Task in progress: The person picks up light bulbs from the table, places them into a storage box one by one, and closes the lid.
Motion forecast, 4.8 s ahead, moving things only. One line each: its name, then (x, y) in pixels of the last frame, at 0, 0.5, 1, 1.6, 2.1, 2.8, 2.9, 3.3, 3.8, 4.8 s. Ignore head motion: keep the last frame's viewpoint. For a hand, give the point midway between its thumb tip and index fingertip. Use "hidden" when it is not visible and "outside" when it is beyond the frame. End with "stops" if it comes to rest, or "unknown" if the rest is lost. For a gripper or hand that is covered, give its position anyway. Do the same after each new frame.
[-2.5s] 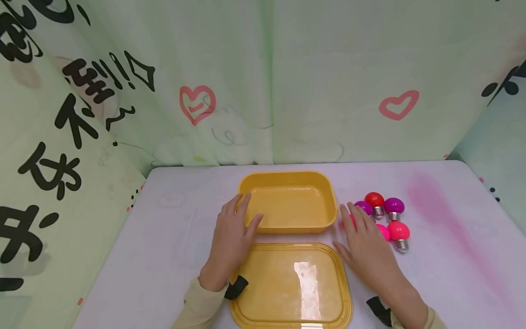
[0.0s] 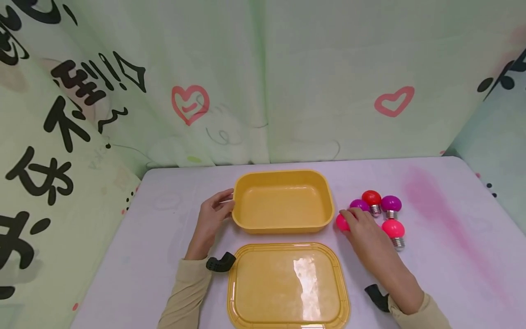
pink light bulb: (344, 223) (343, 214) (332, 204) (312, 200) (305, 200) (303, 199) (303, 199) (307, 199) (315, 201) (315, 201)
right hand: (346, 225) (346, 217) (337, 206) (318, 201) (311, 199) (310, 197) (310, 197) (312, 197) (326, 203) (351, 221)

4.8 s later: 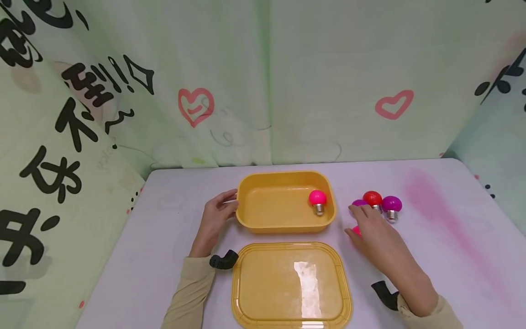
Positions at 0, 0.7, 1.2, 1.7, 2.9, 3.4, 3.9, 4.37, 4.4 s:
pink light bulb: (358, 233) (359, 235) (360, 235) (351, 221) (317, 200) (307, 204) stops
right hand: (352, 221) (358, 235) (359, 234) (353, 224) (320, 200) (310, 202) stops

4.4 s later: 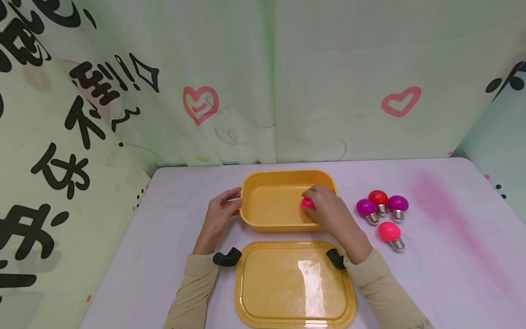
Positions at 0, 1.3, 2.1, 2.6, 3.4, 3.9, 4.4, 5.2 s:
coral pink light bulb: (391, 235) hidden (388, 232) (389, 232) (364, 215) (347, 206) (328, 199) (307, 202)
right hand: (311, 202) (356, 208) (383, 229) (385, 233) (360, 215) (344, 206) (328, 201) (307, 200)

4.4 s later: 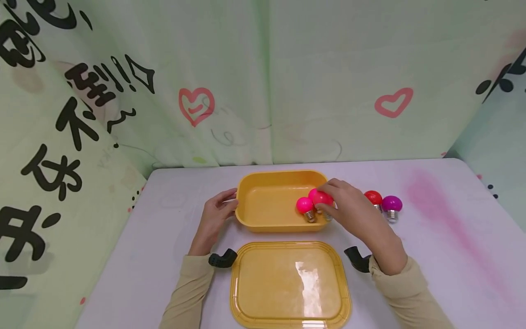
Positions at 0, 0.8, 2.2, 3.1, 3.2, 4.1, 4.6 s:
coral pink light bulb: (323, 199) (302, 202) (284, 206) (276, 220) stops
right hand: (324, 201) (303, 200) (287, 205) (295, 203) (297, 204) (319, 205) (330, 203)

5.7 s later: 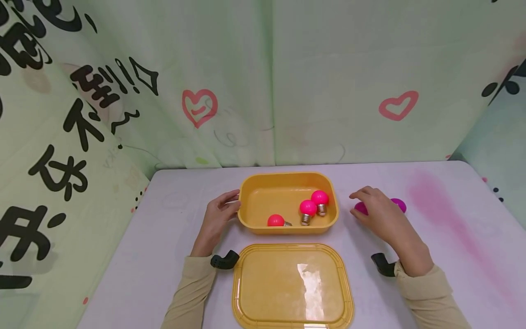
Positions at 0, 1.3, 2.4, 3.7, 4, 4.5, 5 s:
purple light bulb: (362, 209) (360, 211) (343, 199) (300, 200) (294, 202) (287, 206) (285, 208)
right hand: (356, 206) (358, 212) (343, 202) (302, 202) (296, 202) (290, 206) (288, 208)

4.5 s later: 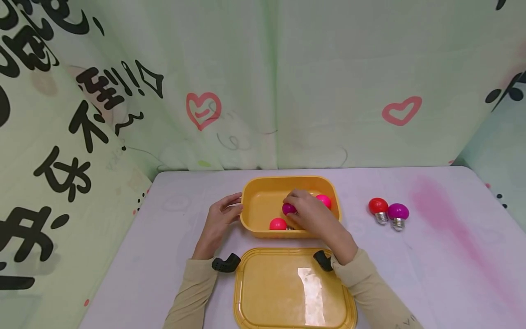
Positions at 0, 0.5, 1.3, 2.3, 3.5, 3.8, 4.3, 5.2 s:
red light bulb: (379, 208) (379, 208) (379, 208) (379, 208) (379, 208) (379, 208) (377, 205) (367, 198)
right hand: (293, 210) (290, 212) (297, 208) (329, 204) (362, 200) (368, 201) (372, 203) (363, 199)

